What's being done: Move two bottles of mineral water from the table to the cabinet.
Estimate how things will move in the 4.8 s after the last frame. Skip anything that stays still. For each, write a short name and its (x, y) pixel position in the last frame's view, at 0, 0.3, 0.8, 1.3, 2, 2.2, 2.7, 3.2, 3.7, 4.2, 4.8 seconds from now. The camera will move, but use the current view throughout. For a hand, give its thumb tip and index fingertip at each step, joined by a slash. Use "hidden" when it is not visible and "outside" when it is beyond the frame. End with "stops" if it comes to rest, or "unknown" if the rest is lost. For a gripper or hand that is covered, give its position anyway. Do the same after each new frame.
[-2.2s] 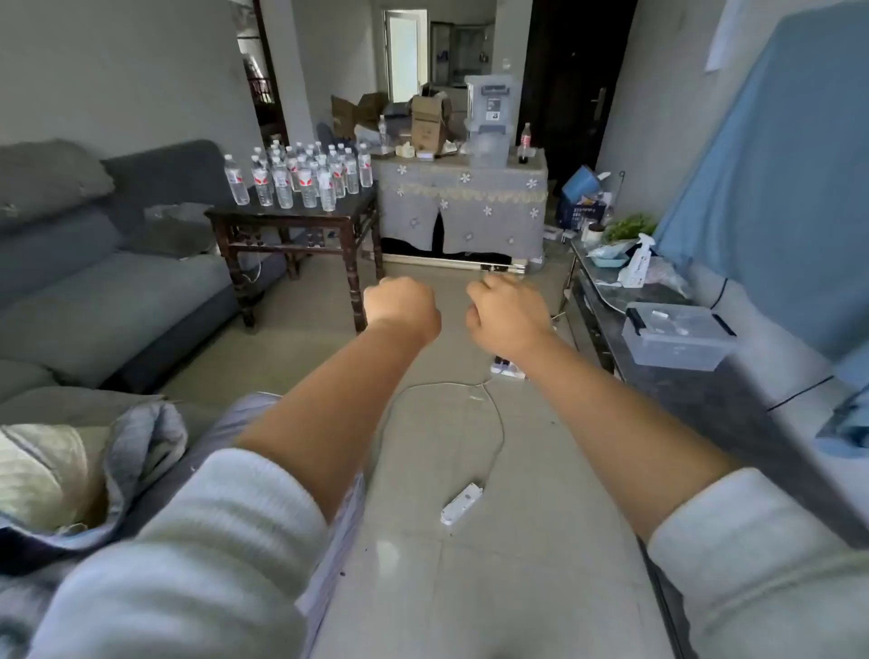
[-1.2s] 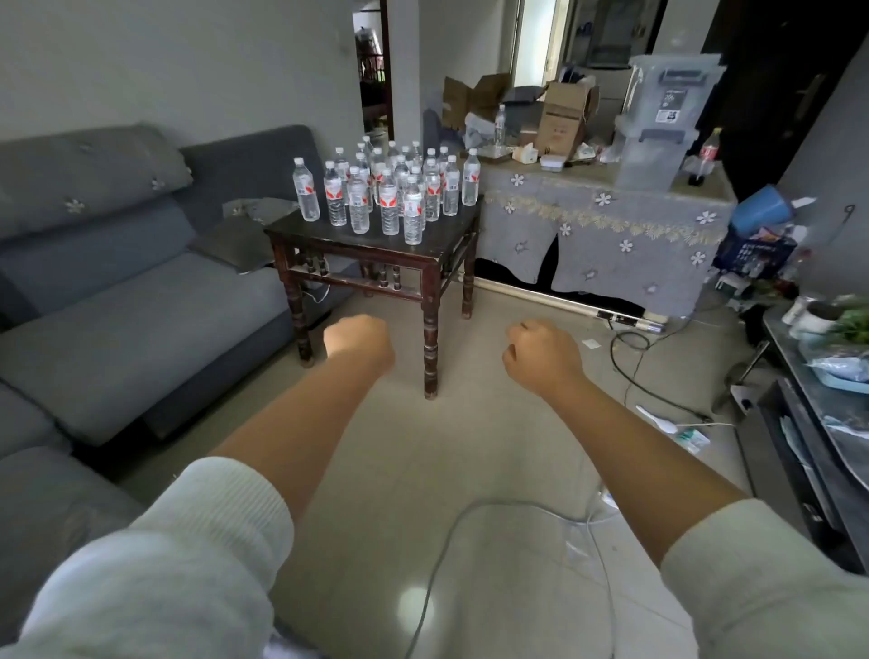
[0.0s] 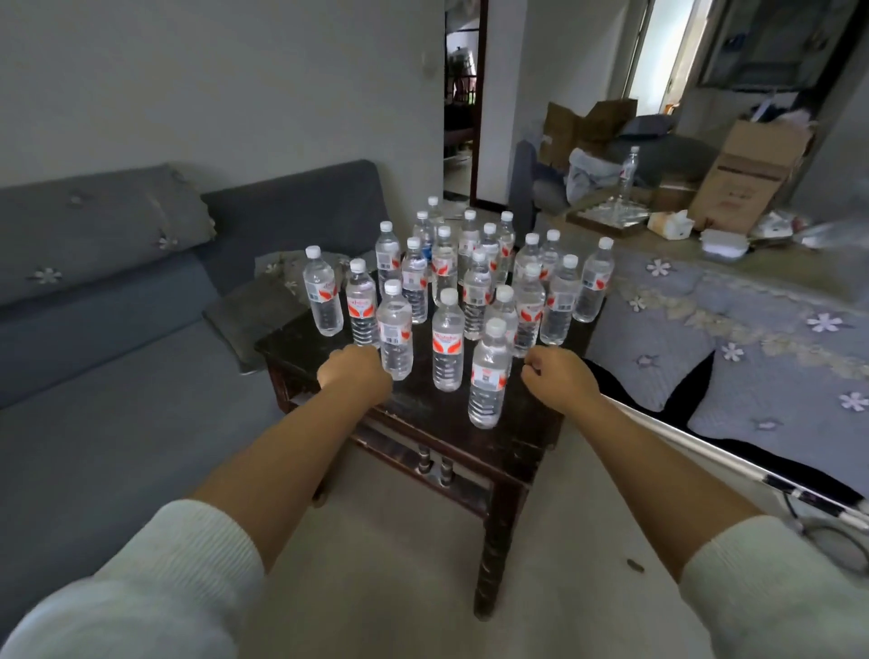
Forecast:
clear water bottle with red label: (448, 345) (448, 345) (446, 339) (451, 342) (661, 492) outside hidden hidden hidden hidden hidden
clear water bottle with red label: (489, 378) (489, 378) (488, 373) (492, 372) outside outside hidden hidden hidden hidden hidden
left hand: (380, 373)/(365, 361) (413, 321)/(403, 314) (457, 307)/(451, 292) (473, 316)/(469, 311) (721, 490)/(708, 459) outside unknown
right hand: (527, 362)/(532, 368) (483, 330)/(484, 308) (486, 347)/(487, 331) (495, 345)/(495, 333) (794, 621)/(820, 636) outside unknown

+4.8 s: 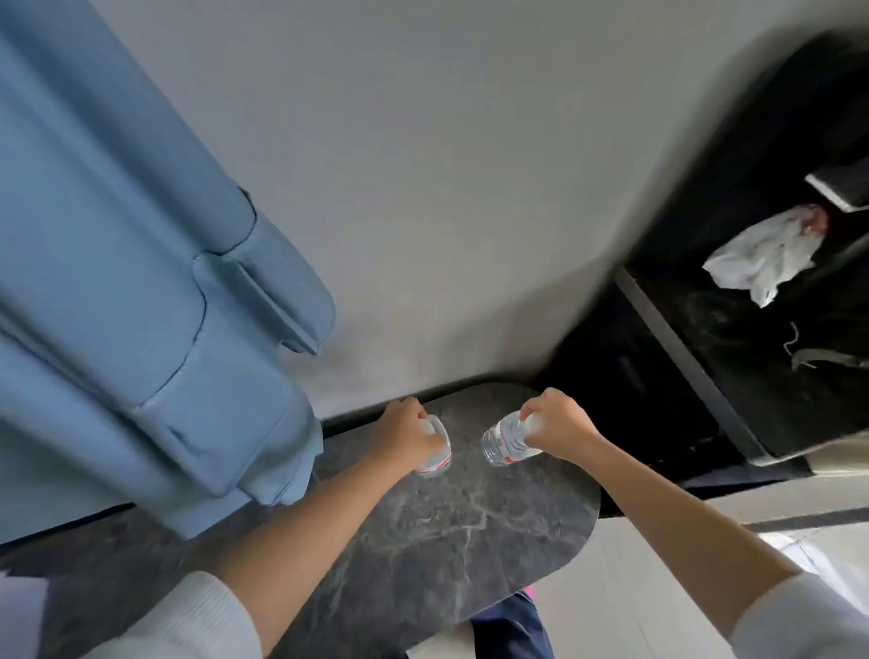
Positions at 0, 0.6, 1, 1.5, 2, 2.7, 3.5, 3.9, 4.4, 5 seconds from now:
clear water bottle with red label: (433, 448) (459, 396) (463, 388) (464, 381) (465, 380) (460, 388) stops
clear water bottle with red label: (509, 439) (495, 382) (485, 379) (485, 373) (485, 371) (487, 389) stops
left hand: (431, 428)/(424, 424) (471, 386)/(456, 380) (471, 371)/(459, 368) (473, 369)/(463, 362) (475, 368)/(459, 351) (353, 488)/(339, 481) unknown
right hand: (528, 425)/(515, 418) (508, 375)/(501, 365) (494, 369)/(488, 362) (499, 362)/(483, 353) (500, 363)/(484, 352) (394, 410)/(377, 408) unknown

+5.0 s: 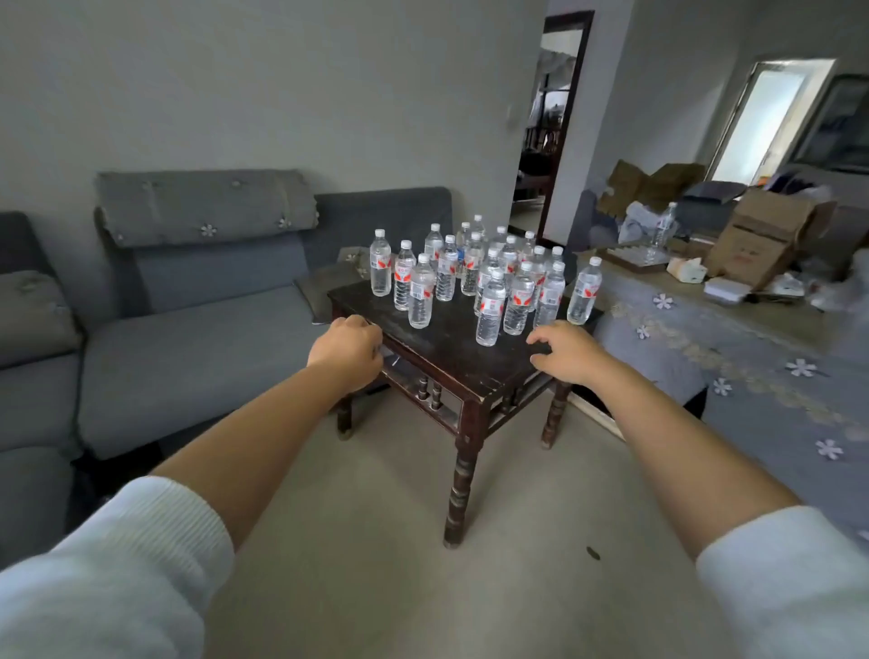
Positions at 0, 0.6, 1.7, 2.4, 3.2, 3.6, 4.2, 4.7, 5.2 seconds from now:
clear water bottle with red label: (421, 295) (421, 295) (419, 286) (438, 282) (512, 380) (535, 556) outside hidden hidden
clear water bottle with red label: (490, 311) (490, 311) (489, 308) (495, 317) (508, 466) outside hidden hidden hidden
left hand: (373, 348)/(374, 342) (398, 269)/(398, 266) (432, 269)/(431, 267) (450, 270)/(456, 270) (528, 367)/(541, 375) (566, 561)/(572, 566) unknown
right hand: (531, 356)/(526, 338) (502, 269)/(498, 260) (484, 279)/(494, 282) (493, 287)/(503, 290) (518, 404)/(535, 419) (502, 640)/outside unknown

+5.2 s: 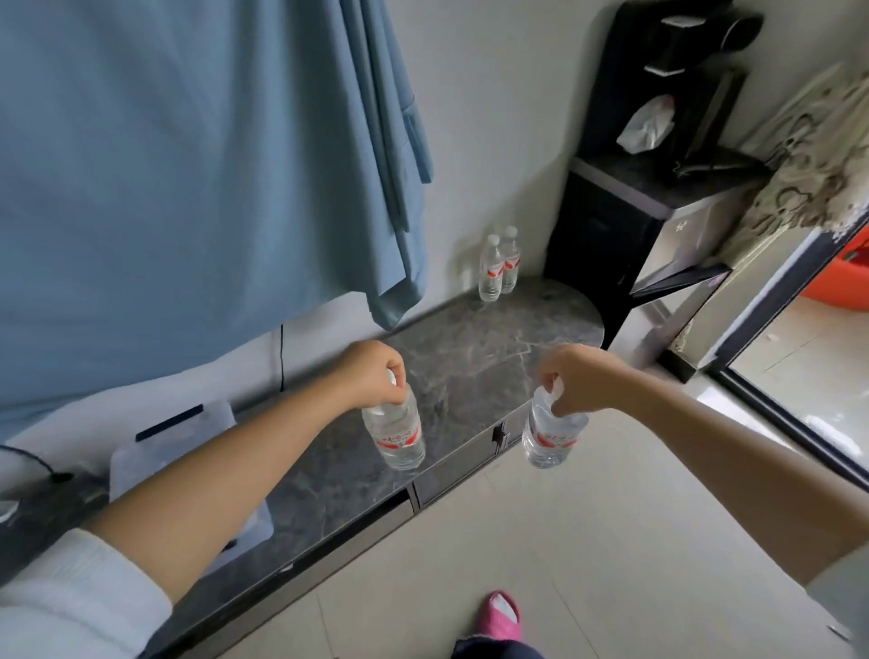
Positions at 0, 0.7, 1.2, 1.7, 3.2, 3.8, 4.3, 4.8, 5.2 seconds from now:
clear water bottle with red label: (395, 427) (459, 284) (492, 254) (520, 240) (511, 250) (519, 242) hidden hidden hidden
clear water bottle with red label: (551, 427) (540, 297) (548, 257) (540, 248) (520, 257) hidden hidden hidden hidden
left hand: (400, 388)/(406, 390) (468, 273)/(471, 275) (497, 248)/(494, 249) (515, 244)/(510, 247) (514, 256)/(503, 254) (487, 248)/(481, 255) (445, 355)/(432, 371) outside unknown
right hand: (554, 402)/(553, 394) (546, 284)/(543, 281) (553, 250)/(548, 249) (545, 246)/(540, 247) (527, 254)/(515, 256) (509, 231)/(509, 245) (448, 297)/(431, 311) (426, 547)/(405, 572) outside

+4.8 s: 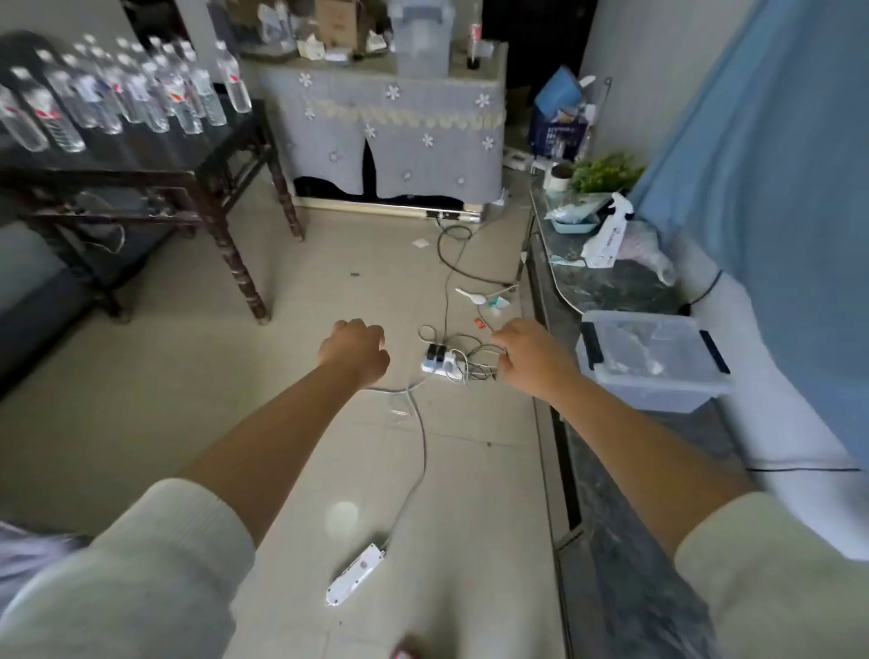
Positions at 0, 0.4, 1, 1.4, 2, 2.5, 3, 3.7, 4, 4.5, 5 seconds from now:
clear water bottle with red label: (16, 120) (16, 120) (16, 120) (16, 120) (16, 120) (16, 120) (16, 120) (2, 122) (0, 116) (43, 123) (92, 151)
clear water bottle with red label: (52, 114) (52, 114) (52, 114) (52, 114) (52, 114) (52, 114) (52, 114) (43, 119) (45, 120) (59, 128) (81, 164)
left hand: (378, 344)/(376, 333) (225, 276)/(224, 271) (116, 161)/(112, 166) (36, 131)/(32, 137) outside outside outside outside outside (3, 82)/(12, 84) (45, 98)/(59, 104)
right hand: (503, 351)/(497, 344) (356, 252)/(346, 241) (242, 135)/(232, 131) (164, 108)/(155, 104) (49, 71)/(38, 67) outside outside (6, 84)/outside (6, 83)/(1, 80) (13, 87)/(22, 86) (34, 109)/(52, 112)

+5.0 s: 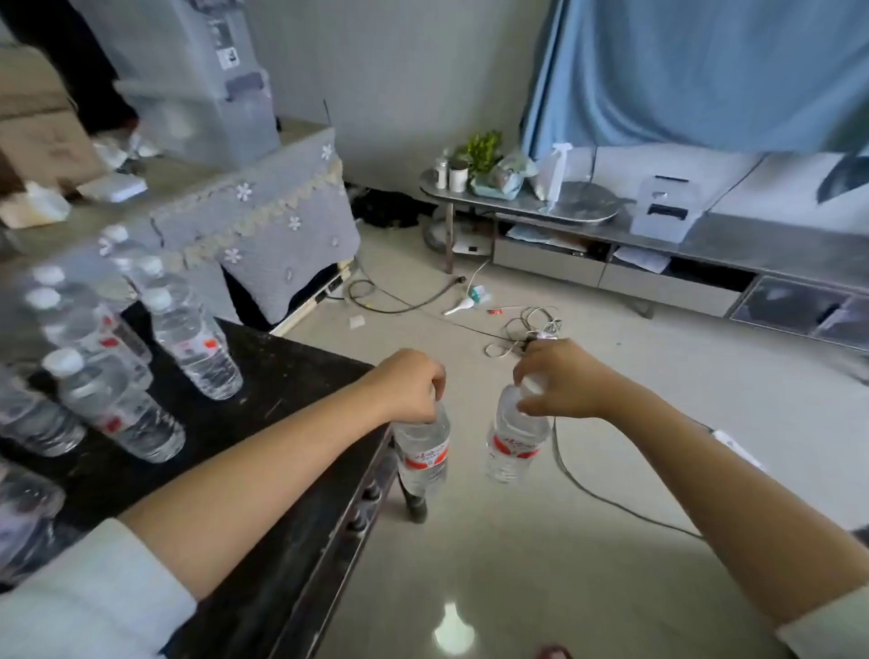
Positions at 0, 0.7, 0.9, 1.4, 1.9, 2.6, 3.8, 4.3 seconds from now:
clear water bottle with red label: (422, 447) (668, 313) (695, 285) (747, 226) (857, 197) outside outside outside
clear water bottle with red label: (517, 433) (800, 338) (822, 317) outside outside outside outside outside
left hand: (434, 399)/(445, 388) (708, 275)/(713, 266) (736, 247)/(742, 241) (785, 191)/(788, 194) outside outside outside outside
right hand: (515, 400)/(509, 381) (826, 283)/(819, 275) (848, 260)/(845, 257) outside outside outside outside outside

